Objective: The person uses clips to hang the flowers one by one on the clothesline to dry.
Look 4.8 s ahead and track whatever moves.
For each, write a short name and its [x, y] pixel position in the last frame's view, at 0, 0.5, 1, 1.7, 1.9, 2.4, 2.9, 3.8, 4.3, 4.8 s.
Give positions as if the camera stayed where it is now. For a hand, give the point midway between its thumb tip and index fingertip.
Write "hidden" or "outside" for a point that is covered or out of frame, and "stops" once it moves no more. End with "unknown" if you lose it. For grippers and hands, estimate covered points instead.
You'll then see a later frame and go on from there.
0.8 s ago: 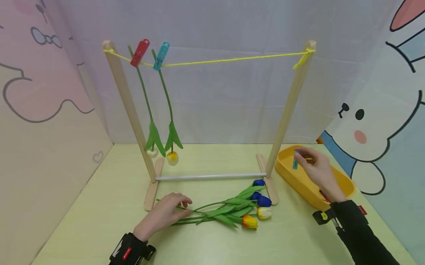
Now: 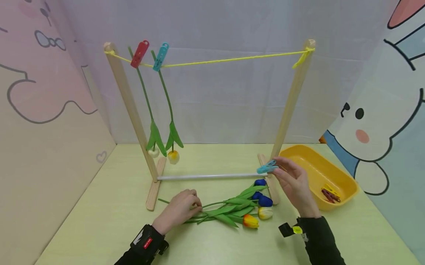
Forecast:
blue tulip: [225, 201] [224, 194] [225, 180] [224, 167] [222, 162] [213, 156] [201, 153] [196, 132] [192, 123] [191, 116]
light blue clip: [267, 167] [270, 170] [269, 170] [271, 169] [271, 168] [271, 169] [271, 169] [266, 164] [261, 153] [247, 131]
left hand: [201, 210] [199, 196] [204, 179] [203, 167] [200, 162] [196, 155] [192, 152] [192, 122] [190, 114] [190, 107]
right hand: [274, 165] [278, 166] [277, 167] [278, 166] [278, 165] [279, 166] [278, 166] [273, 160] [267, 150] [253, 129]

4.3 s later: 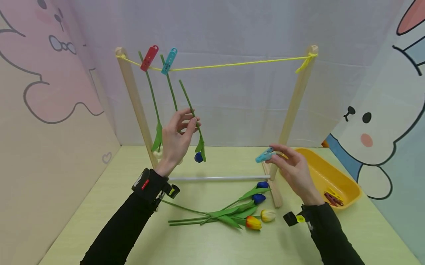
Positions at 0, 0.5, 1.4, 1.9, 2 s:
blue tulip: [198, 125] [197, 118] [195, 114] stops
light blue clip: [265, 155] [251, 134] [227, 90] [219, 81] [215, 76]
left hand: [195, 116] [196, 109] [193, 100] stops
right hand: [270, 152] [257, 131] [227, 88] [220, 78] [217, 73]

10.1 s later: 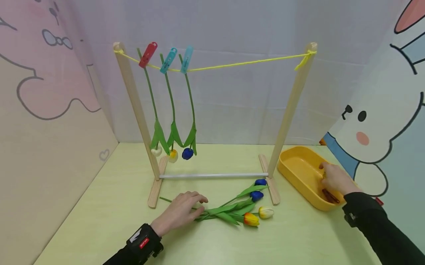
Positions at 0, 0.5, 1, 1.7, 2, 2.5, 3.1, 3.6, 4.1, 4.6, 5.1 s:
orange-yellow tulip: [215, 212] [215, 212] [215, 212] [213, 208] [214, 208] [214, 202] [216, 198] [215, 189] [211, 179] [214, 159] [212, 142]
yellow clip: [323, 174] [308, 161] [284, 176] [278, 171] [280, 170] [282, 170] [282, 169] [284, 154] [280, 141] [274, 130] [267, 108]
left hand: [205, 206] [202, 210] [197, 211] [199, 204] [201, 203] [207, 197] [210, 193] [208, 183] [206, 172] [212, 151] [214, 138]
right hand: [320, 176] [311, 159] [283, 167] [281, 167] [284, 166] [287, 166] [288, 164] [290, 151] [288, 138] [283, 127] [272, 106]

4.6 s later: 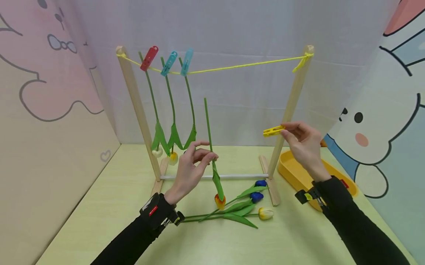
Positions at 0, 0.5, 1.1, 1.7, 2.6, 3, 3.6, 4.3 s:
orange-yellow tulip: [213, 160] [212, 143] [212, 126] [207, 120] [207, 120] [205, 118] [205, 120] hidden
yellow clip: [273, 131] [264, 110] [251, 94] [240, 72] [218, 61] [214, 58] [209, 62] hidden
left hand: [212, 151] [214, 139] [214, 122] [209, 115] stops
right hand: [282, 128] [271, 107] [256, 90] [243, 67] [223, 51] [219, 48] [214, 51] unknown

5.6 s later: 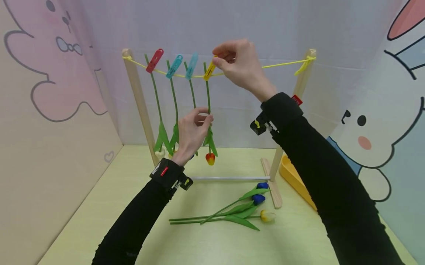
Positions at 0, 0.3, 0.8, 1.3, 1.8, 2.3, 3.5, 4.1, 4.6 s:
dark red clip: hidden hidden hidden hidden [330, 198] [330, 198] [327, 194] [325, 193] [323, 192]
left hand: [211, 114] [209, 115] [204, 134] [210, 185] [203, 200] [205, 202] [205, 206] stops
right hand: [213, 58] [213, 60] [237, 86] [279, 154] [316, 174] [329, 191] [329, 197] [329, 192] [323, 192]

